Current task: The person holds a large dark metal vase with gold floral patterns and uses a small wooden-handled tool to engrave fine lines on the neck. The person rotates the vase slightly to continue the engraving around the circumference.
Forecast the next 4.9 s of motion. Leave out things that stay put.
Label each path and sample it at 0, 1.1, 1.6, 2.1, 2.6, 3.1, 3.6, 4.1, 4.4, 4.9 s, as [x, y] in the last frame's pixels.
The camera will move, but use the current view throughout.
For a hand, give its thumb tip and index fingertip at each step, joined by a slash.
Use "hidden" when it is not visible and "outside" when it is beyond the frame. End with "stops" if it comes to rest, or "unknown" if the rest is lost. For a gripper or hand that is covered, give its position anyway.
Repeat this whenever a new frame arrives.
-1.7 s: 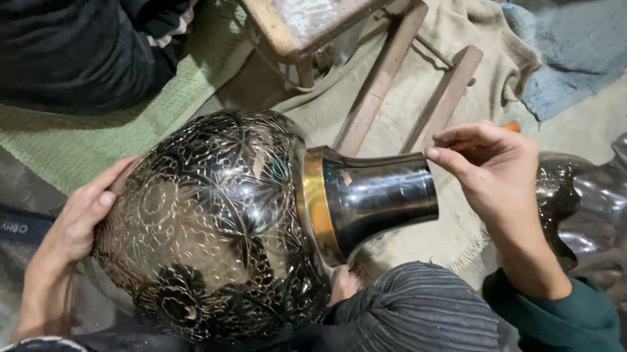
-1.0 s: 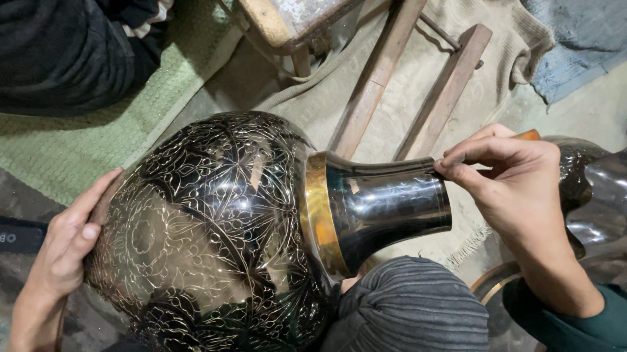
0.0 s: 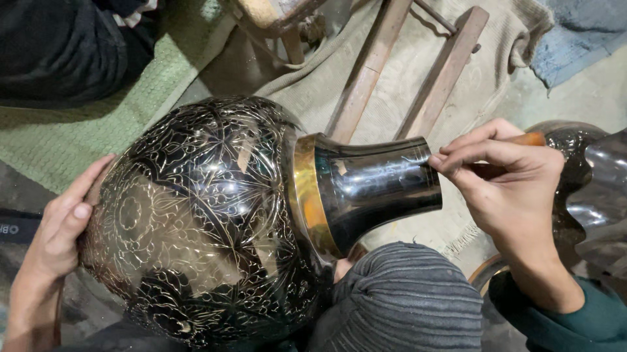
dark metal vase with gold floral engraving and gold neck band: [241, 215] [234, 207] [232, 205] [230, 204] [231, 202] [239, 209] [246, 207] stops
small wooden-handled engraving tool: [486, 150] [486, 185] [484, 192] [481, 199] [479, 203] [510, 183] [461, 173] [465, 150] stops
left hand: [85, 206]/[105, 158] [79, 194]/[103, 152] [77, 191]/[101, 151] [78, 187]/[99, 149] [77, 185]/[101, 147] [86, 195]/[108, 153] [99, 181]/[111, 185] [76, 242]/[102, 223] [83, 207]/[95, 196] [99, 225]/[116, 175]
right hand: [445, 163]/[443, 157] [431, 185]/[440, 195] [431, 189]/[440, 201] [427, 196]/[440, 207] [425, 200]/[440, 212] [465, 190]/[474, 187] [423, 176]/[431, 190] [428, 171]/[437, 159] [425, 180]/[430, 165] [421, 180]/[423, 161]

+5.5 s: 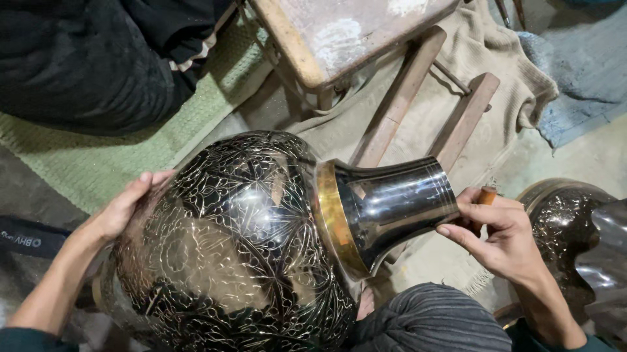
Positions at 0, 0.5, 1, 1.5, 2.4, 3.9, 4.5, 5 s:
dark metal vase with gold floral engraving and gold neck band: [266, 240] [272, 227] [267, 228] [265, 228] [262, 226] [262, 222] [260, 221] [254, 215]
small wooden-handled engraving tool: [481, 210] [534, 176] [482, 146] [476, 143] [477, 154] [483, 184] [480, 193] [472, 182]
left hand: [148, 174]/[178, 174] [155, 192]/[170, 152] [154, 182]/[173, 146] [152, 181]/[171, 146] [152, 179]/[172, 145] [152, 172]/[171, 142] [150, 170]/[175, 141] [117, 177]/[147, 157]
right hand: [442, 229]/[445, 208] [489, 191]/[492, 171] [438, 162]/[444, 148] [438, 159]/[437, 151] [438, 165]/[437, 161] [440, 191]/[447, 195] [439, 197]/[447, 203] [444, 199]/[442, 182]

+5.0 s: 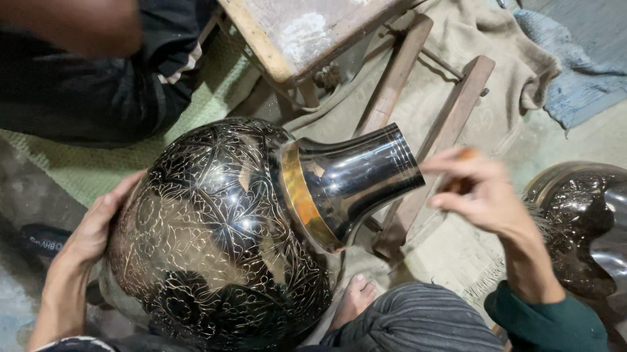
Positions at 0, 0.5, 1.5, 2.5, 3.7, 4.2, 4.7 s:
dark metal vase with gold floral engraving and gold neck band: [250, 223] [254, 225] [264, 232] [265, 231] [261, 229] stops
small wooden-handled engraving tool: [459, 172] [455, 177] [471, 141] [465, 145] [467, 165] [471, 178] [470, 192]
left hand: [110, 197]/[143, 175] [118, 212]/[140, 201] [148, 213]/[165, 165] [149, 204]/[164, 163] [145, 202]/[161, 163] [141, 201]/[161, 162] [140, 199]/[159, 161]
right hand: [431, 193]/[428, 175] [412, 175]/[419, 186] [434, 156]/[434, 135] [429, 164]/[425, 154] [434, 179]/[425, 171] [431, 192]/[431, 187] [430, 200]/[433, 200]

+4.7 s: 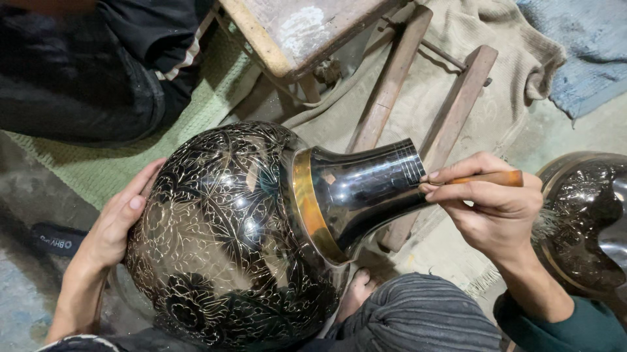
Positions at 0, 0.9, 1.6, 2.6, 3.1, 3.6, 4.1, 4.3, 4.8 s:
dark metal vase with gold floral engraving and gold neck band: [258, 225] [256, 224] [254, 225] [265, 228] [270, 231] [268, 230] stops
small wooden-handled engraving tool: [469, 181] [468, 195] [473, 178] [457, 174] [506, 140] [466, 137] [469, 140] [472, 142] [473, 152]
left hand: [138, 197]/[157, 159] [135, 197]/[155, 158] [106, 202]/[150, 177] [151, 191]/[171, 174] [154, 196]/[172, 170] [149, 193]/[170, 170] [147, 189]/[170, 171] stops
right hand: [429, 191]/[431, 190] [427, 199]/[432, 201] [448, 200]/[442, 185] [420, 163]/[432, 191] [458, 153]/[463, 129] [425, 155]/[426, 141] [433, 161]/[427, 152] [434, 161]/[431, 152] [437, 171]/[432, 166]

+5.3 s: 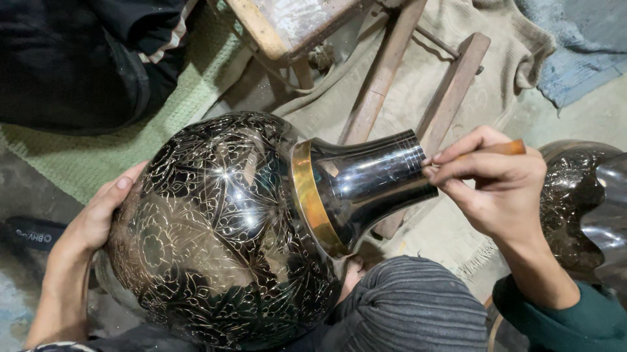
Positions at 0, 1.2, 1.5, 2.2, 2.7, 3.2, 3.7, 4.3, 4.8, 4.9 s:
small wooden-handled engraving tool: [474, 156] [471, 178] [469, 185] [449, 190] [452, 198] [470, 152] [463, 157] stops
left hand: [128, 180]/[155, 161] [124, 178]/[149, 162] [122, 178]/[150, 161] [124, 187]/[156, 157] [141, 184]/[168, 151] [140, 181]/[166, 150] [138, 181]/[165, 149] [134, 177]/[163, 150] stops
right hand: [434, 172]/[433, 170] [431, 183]/[436, 187] [436, 191]/[438, 192] [407, 203]/[410, 190] [409, 186]/[408, 191] [429, 162]/[436, 135] [421, 167]/[424, 152] [430, 173]/[423, 166] stops

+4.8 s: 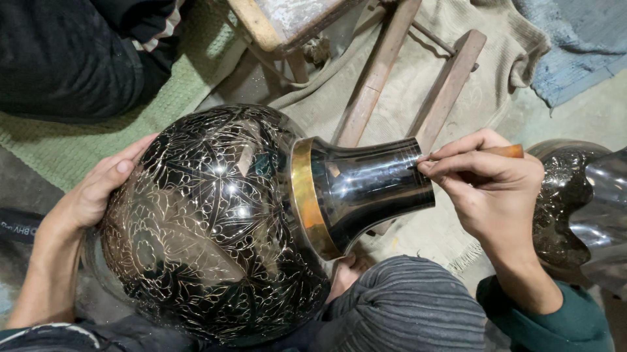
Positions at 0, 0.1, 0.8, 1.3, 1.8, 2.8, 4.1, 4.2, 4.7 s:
dark metal vase with gold floral engraving and gold neck band: [248, 214] [248, 214] [246, 212] [245, 210] [245, 209] [246, 204] [256, 202] [256, 203] [255, 207]
small wooden-handled engraving tool: [468, 159] [468, 158] [477, 179] [479, 194] [478, 201] [450, 195] [472, 113] [465, 110] [455, 107]
left hand: [130, 163]/[159, 137] [130, 162]/[159, 137] [129, 157]/[156, 133] [128, 156]/[159, 132] [128, 154]/[157, 129] [94, 187]/[113, 196] [129, 166]/[150, 134] [126, 169]/[149, 137] [125, 172]/[150, 138]
right hand: [436, 169]/[430, 164] [437, 170]/[430, 165] [433, 186]/[437, 187] [433, 195]/[442, 200] [436, 202]/[443, 207] [407, 202]/[415, 195] [430, 129]/[436, 97] [422, 129]/[427, 99] [414, 124]/[418, 106]

